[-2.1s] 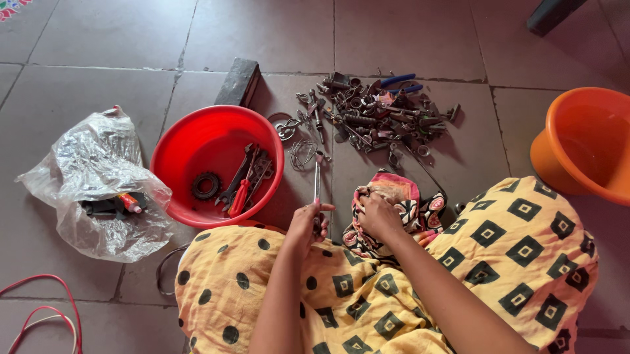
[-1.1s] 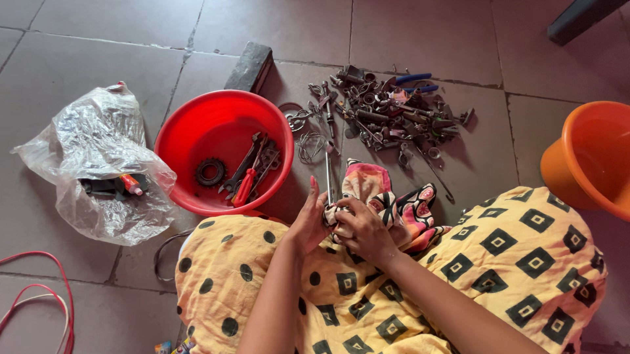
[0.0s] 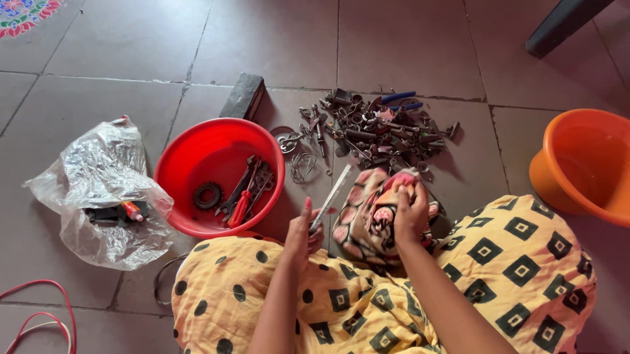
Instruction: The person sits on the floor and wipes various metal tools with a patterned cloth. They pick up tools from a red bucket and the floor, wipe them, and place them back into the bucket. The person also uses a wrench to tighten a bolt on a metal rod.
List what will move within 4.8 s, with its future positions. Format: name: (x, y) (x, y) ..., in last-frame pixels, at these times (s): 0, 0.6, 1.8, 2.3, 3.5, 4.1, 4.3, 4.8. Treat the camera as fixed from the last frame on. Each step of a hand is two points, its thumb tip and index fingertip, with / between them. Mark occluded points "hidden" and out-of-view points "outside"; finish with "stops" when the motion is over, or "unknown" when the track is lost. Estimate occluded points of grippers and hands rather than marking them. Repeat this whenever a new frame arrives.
silver wrench: (330, 199) (363, 203) (349, 225) (347, 195) (220, 176) (224, 182) (224, 190) (228, 185)
left hand: (308, 202)/(332, 214) (336, 223)/(339, 238) (323, 224)/(322, 243) (317, 206)/(321, 222) (212, 185)/(215, 198) (206, 193)/(208, 193) (208, 193)/(210, 193) (214, 189)/(198, 190)
right hand: (402, 188)/(404, 188) (397, 179)/(393, 178) (391, 218)/(386, 209) (388, 175)/(390, 180) (392, 194)/(388, 195) (387, 197)/(382, 196) (385, 198)/(380, 196) (383, 200)/(381, 203)

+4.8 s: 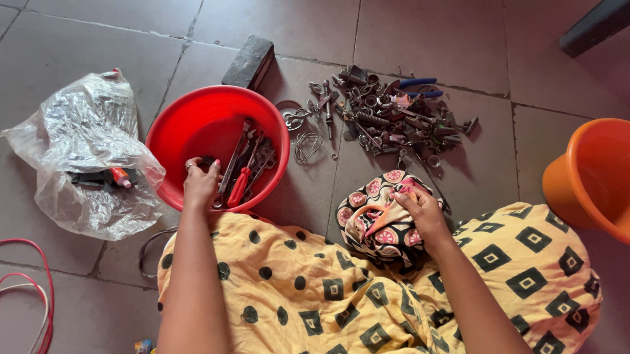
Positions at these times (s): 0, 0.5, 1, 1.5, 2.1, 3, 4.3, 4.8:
pink and black patterned cloth: (385, 218) (385, 217) (387, 217) (394, 215) (407, 213) (403, 208) (366, 225) (376, 209)
threaded metal rod with nuts: (329, 110) (329, 110) (329, 110) (329, 110) (329, 110) (327, 207) (349, 187) (340, 193)
left hand: (219, 163)/(201, 161) (213, 187)/(211, 169) (212, 185)/(208, 177) (298, 159)/(301, 139) (343, 135)/(323, 135) (315, 212)/(306, 226) (336, 216)/(330, 207) (321, 207)/(321, 216)
right hand: (396, 194)/(393, 197) (396, 195)/(396, 201) (393, 196)/(393, 201) (381, 204)/(393, 191) (384, 201)/(393, 189) (380, 195)/(382, 184) (346, 201)/(341, 201) (397, 176)/(391, 175)

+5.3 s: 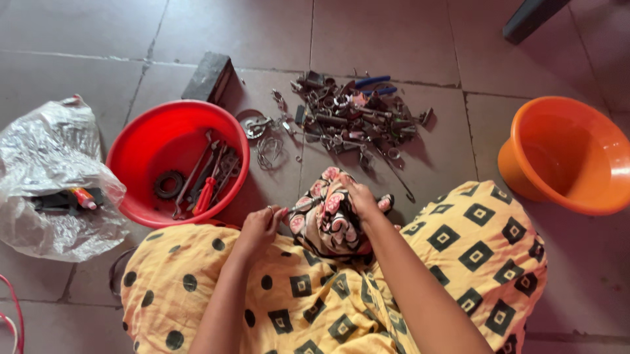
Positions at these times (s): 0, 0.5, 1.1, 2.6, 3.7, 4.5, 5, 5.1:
pink and black patterned cloth: (331, 214) (331, 218) (328, 218) (366, 210) (356, 208) stops
threaded metal rod with nuts: (300, 205) (301, 206) (300, 202) (288, 205) stops
left hand: (283, 209)/(283, 218) (282, 211)/(279, 216) (278, 207)/(280, 212) (278, 202)/(273, 202) (284, 207)/(289, 200) stops
right hand: (338, 178)/(336, 179) (341, 177)/(333, 183) (334, 180)/(335, 179) (332, 217)/(338, 208) (311, 222)/(312, 209) (311, 222)/(310, 204) (308, 230)/(305, 213) (310, 226)/(309, 209)

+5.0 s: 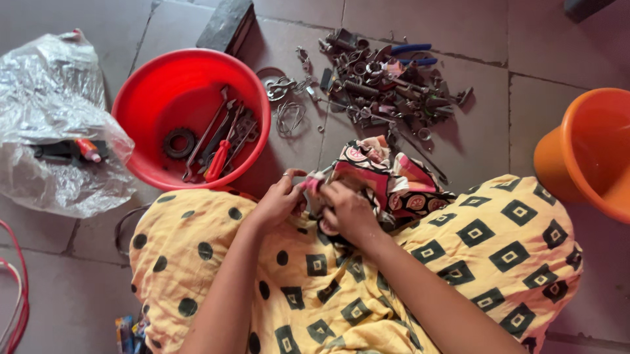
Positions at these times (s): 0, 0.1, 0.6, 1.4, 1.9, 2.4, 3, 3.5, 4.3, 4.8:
pink and black patterned cloth: (377, 187) (376, 188) (376, 191) (379, 185) (378, 186) (374, 182) (359, 188) (353, 188) (338, 194) (341, 188)
threaded metal rod with nuts: (306, 186) (308, 185) (310, 191) (310, 184) (314, 186) (335, 183) (363, 167) (365, 161) (332, 167) (319, 168)
left hand: (303, 185)/(305, 177) (303, 187)/(305, 179) (309, 192)/(304, 174) (306, 185)/(302, 174) (305, 187)/(305, 176) (324, 198)/(316, 171) (314, 204)/(313, 200) (297, 178)/(300, 172) (285, 165)/(287, 185) (279, 165)/(280, 184)
right hand: (324, 209)/(323, 191) (326, 205)/(327, 188) (327, 211)/(326, 189) (328, 203)/(328, 184) (327, 202)/(330, 178) (337, 184)/(340, 168) (347, 168)/(339, 164) (367, 168)/(356, 163) (356, 170)/(345, 169) (361, 162)/(359, 155)

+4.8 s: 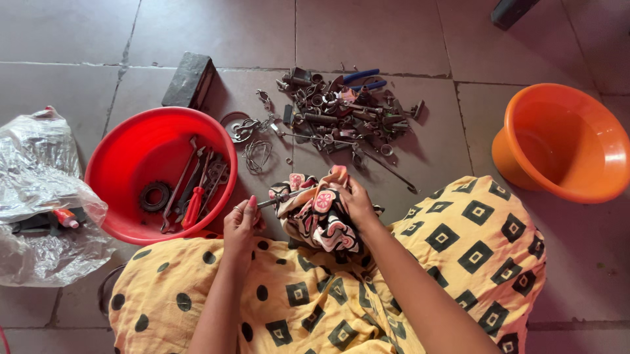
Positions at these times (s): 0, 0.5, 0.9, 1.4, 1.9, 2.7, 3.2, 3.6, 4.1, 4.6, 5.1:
pink and black patterned cloth: (319, 211) (322, 217) (325, 218) (325, 216) (327, 227) (326, 229) (323, 229) (347, 239) stops
threaded metal rod with nuts: (293, 196) (285, 200) (295, 197) (282, 190) (291, 197) (288, 199) (280, 202) (283, 183) (280, 192) (322, 208) (325, 209)
left hand: (252, 199)/(256, 217) (245, 197)/(249, 219) (253, 202)/(256, 215) (236, 195)/(241, 211) (246, 200)/(250, 217) (242, 200)/(248, 216) (226, 199)/(238, 214) (293, 202)/(287, 180) (293, 205)/(301, 196) (318, 228)/(330, 233) (324, 229)/(330, 231)
right hand: (334, 183)/(331, 176) (330, 182)/(325, 182) (332, 181)/(328, 178) (344, 175)/(344, 180) (331, 191)/(328, 186) (327, 194)/(326, 188) (320, 197)/(321, 200) (325, 206)/(319, 207) (315, 211)/(308, 205) (341, 197)/(312, 194) (342, 200)/(325, 195)

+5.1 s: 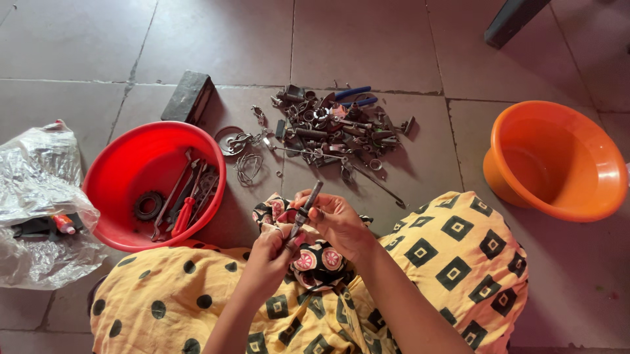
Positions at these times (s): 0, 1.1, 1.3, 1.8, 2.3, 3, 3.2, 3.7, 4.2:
threaded metal rod with nuts: (300, 218) (294, 210) (292, 210) (289, 214) (253, 209) (246, 208) (243, 212) stops
left hand: (300, 238)/(306, 240) (288, 226)/(287, 221) (288, 226)/(287, 221) (291, 226)/(294, 233) (253, 208)/(265, 207) (256, 205)/(262, 204) (250, 206)/(258, 205) (249, 207)/(256, 206) (258, 207)/(264, 206)
right hand: (314, 209)/(299, 204) (302, 200)/(301, 201) (301, 199)/(298, 200) (302, 201)/(295, 203) (301, 205)/(291, 222) (291, 229)/(293, 216) (298, 219)/(295, 217) (295, 224)/(292, 210) (306, 217)/(297, 219)

